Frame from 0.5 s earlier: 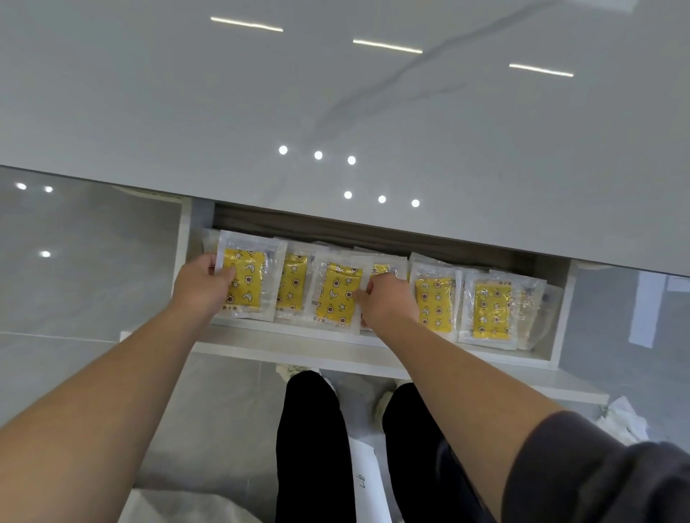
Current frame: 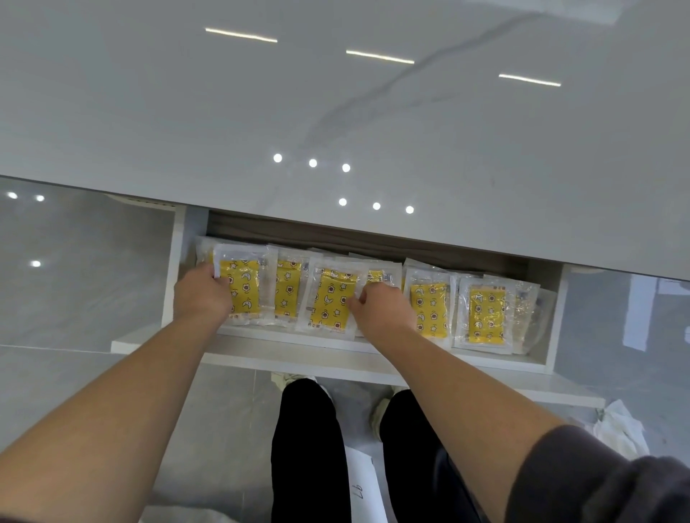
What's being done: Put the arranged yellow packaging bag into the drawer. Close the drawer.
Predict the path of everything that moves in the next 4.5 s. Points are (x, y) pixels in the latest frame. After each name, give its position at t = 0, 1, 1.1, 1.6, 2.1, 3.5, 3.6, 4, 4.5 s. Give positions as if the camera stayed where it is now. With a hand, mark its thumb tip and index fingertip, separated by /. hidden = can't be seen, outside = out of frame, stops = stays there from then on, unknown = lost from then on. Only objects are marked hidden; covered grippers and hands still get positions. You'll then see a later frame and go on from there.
white drawer: (364, 324) (364, 324) (364, 324) (348, 328) (346, 312) (351, 286) (351, 281) (351, 261) (359, 240)
yellow packet in clear wrapper: (240, 286) (225, 289) (225, 289) (225, 289) (225, 289) hidden hidden hidden hidden
left hand: (221, 273)/(220, 281) (338, 362)/(333, 303) (335, 384)/(334, 317) (299, 362)/(320, 337) (282, 333)/(313, 321) (286, 318)/(330, 222) (285, 311)/(327, 212) (291, 277)/(309, 180) (281, 230)/(311, 167)
right hand: (354, 294)/(363, 311) (349, 350)/(358, 344) (341, 367)/(355, 348) (381, 371)/(361, 349) (385, 353)/(369, 327) (404, 323)/(403, 240) (403, 317)/(408, 233) (402, 283)/(424, 211) (410, 254)/(429, 195)

